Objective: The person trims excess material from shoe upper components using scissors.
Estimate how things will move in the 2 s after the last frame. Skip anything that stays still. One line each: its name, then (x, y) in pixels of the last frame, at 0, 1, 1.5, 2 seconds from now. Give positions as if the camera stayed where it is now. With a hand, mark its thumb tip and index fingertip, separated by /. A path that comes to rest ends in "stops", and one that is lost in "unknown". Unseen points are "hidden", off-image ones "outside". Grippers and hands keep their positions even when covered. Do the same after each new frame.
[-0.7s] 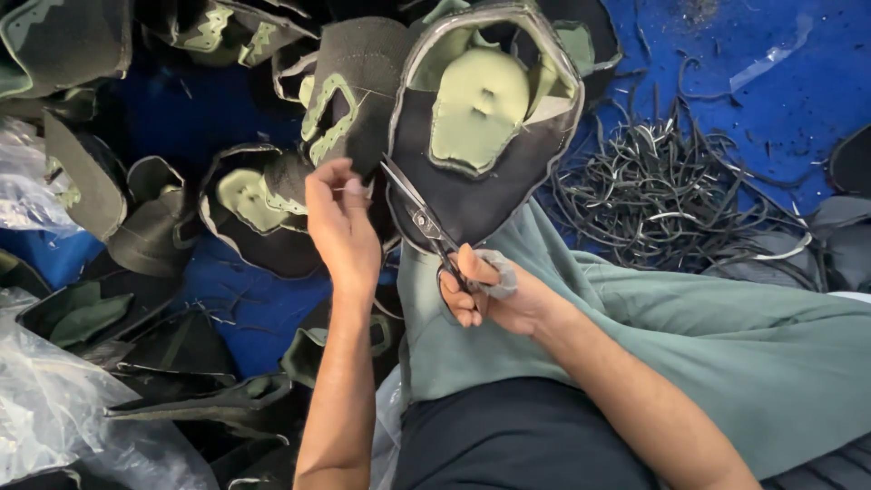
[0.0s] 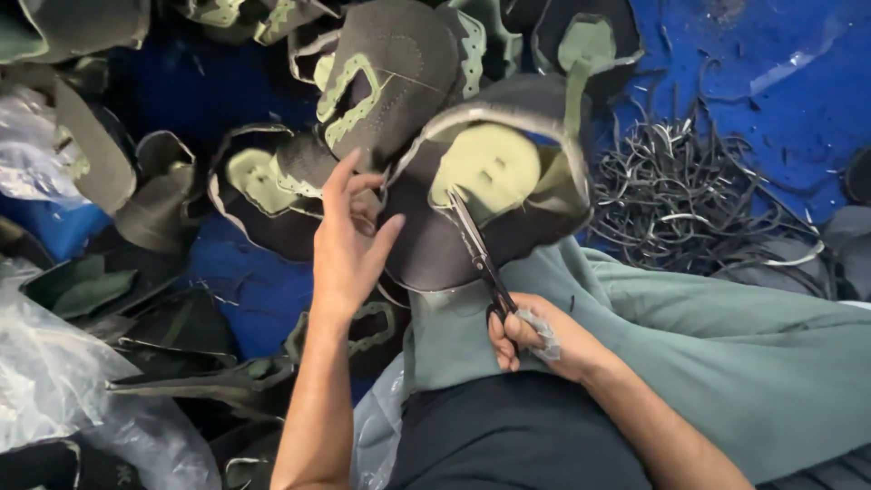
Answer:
black-handled metal scissors: (485, 267) (468, 272) (505, 303) (589, 302)
dark shoe upper with green lining: (485, 184) (479, 191) (478, 198) (509, 178)
left hand: (397, 222)/(355, 159) (351, 188)/(352, 194) (393, 223)/(384, 203) (440, 269)/(474, 238)
right hand: (508, 324)/(500, 337) (509, 337)/(499, 339) (540, 373)/(526, 370) (614, 386)/(577, 366)

